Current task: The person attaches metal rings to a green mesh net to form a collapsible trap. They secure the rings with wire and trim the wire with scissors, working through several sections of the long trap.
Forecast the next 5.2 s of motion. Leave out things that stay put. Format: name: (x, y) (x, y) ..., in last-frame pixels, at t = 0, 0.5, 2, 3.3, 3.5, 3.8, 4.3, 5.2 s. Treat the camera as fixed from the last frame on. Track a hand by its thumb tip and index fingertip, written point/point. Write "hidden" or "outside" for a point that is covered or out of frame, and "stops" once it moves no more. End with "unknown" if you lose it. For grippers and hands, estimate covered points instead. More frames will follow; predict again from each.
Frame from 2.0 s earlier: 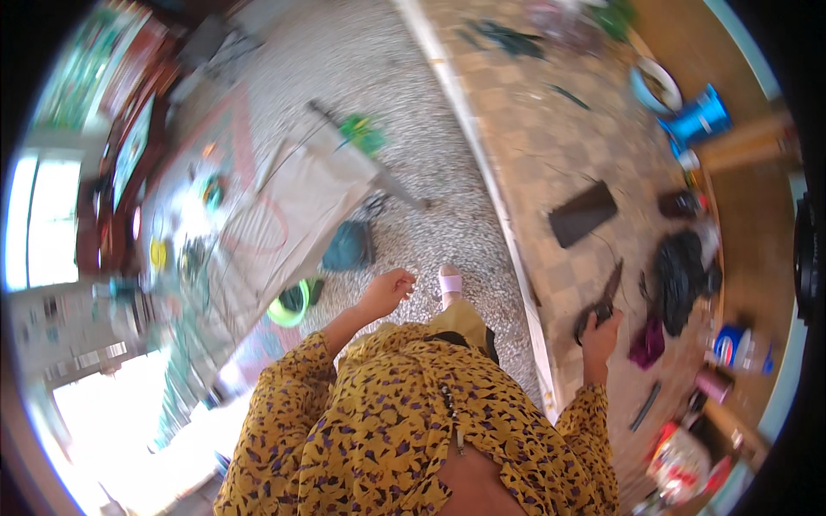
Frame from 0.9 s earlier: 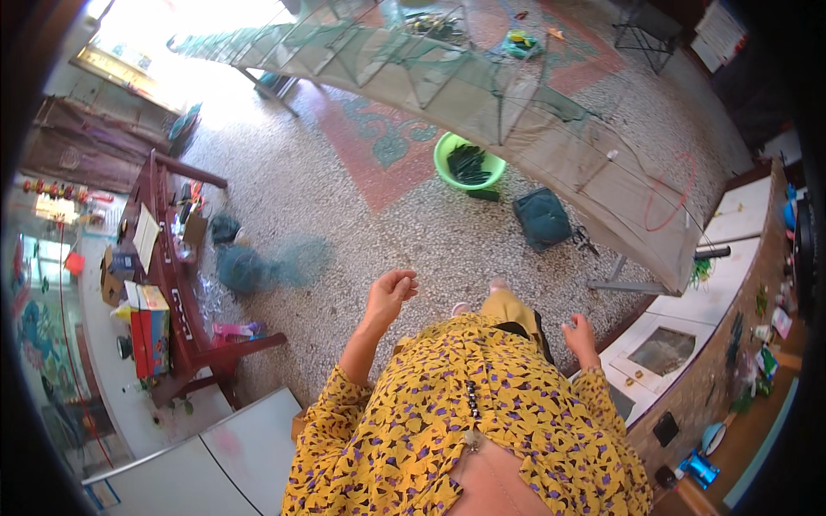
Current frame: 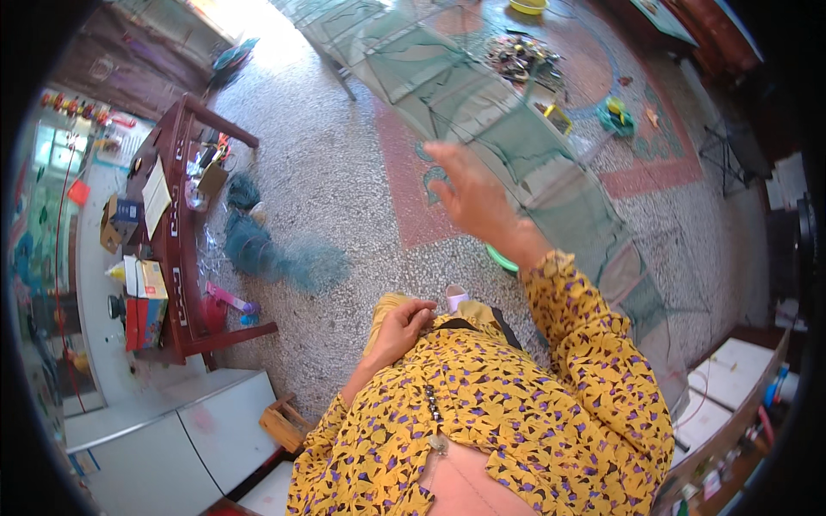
left hand: (428, 311)/(435, 307) (426, 273)/(432, 271) (404, 146)/(410, 150) (287, 51)/(298, 57) (286, 32)/(293, 39) (286, 10)/(292, 16) outside/(285, 3) outside
right hand: (441, 185)/(437, 154) (478, 169)/(483, 163) (457, 140)/(459, 138) (261, 41)/(263, 59) (260, 20)/(261, 38) (264, 6)/(264, 20) outside/(267, 4) outside

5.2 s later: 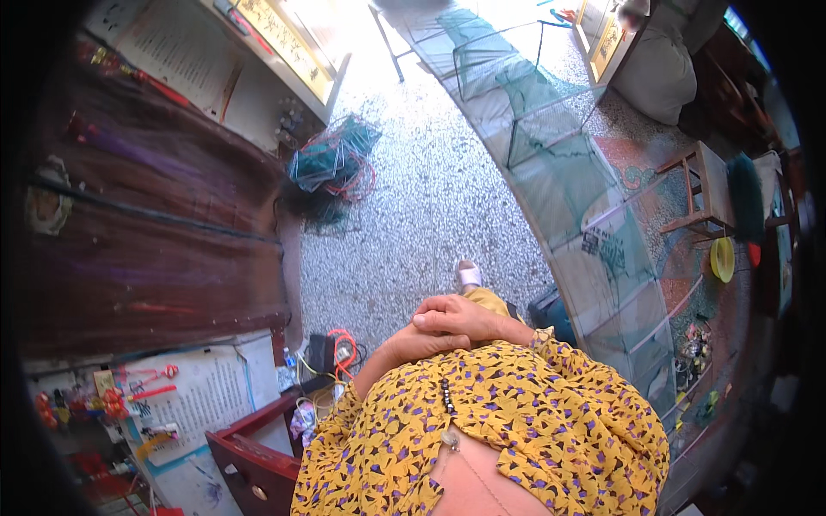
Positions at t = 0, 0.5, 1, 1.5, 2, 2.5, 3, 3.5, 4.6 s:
bundle of teal-green mesh netting: (410, 5) (410, 5) (410, 5) (410, 5) (410, 5) (392, 15) (401, 24) (416, 42) (413, 47)
left hand: (465, 343)/(469, 340) (440, 209)/(443, 214) (352, 123)/(365, 126) (308, 16)/(314, 20) outside outside outside outside outside
right hand: (422, 323)/(421, 325) (394, 174)/(394, 192) (328, 98)/(332, 106) (354, 30)/(362, 32) (380, 10)/(385, 14) outside/(377, 1) outside outside outside

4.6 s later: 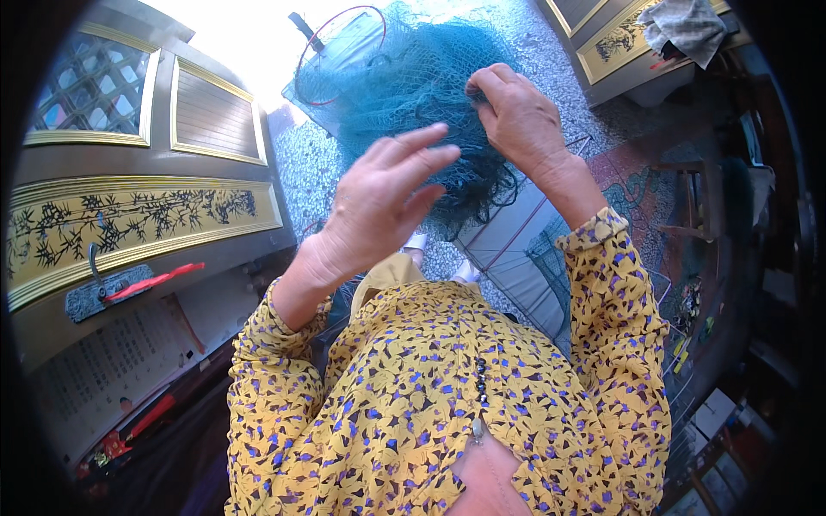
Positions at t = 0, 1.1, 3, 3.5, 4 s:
bundle of teal-green mesh netting: (419, 114) (455, 134) (555, 196) (531, 210) (521, 207)
left hand: (432, 186)/(451, 141) (463, 228)/(470, 204) (464, 248)/(457, 223) (483, 334)/(489, 326) (441, 301)/(441, 292)
right hand: (483, 103)/(478, 83) (525, 73)/(541, 62) (663, 214)/(672, 196) (673, 342)/(674, 342) (689, 352)/(693, 353)

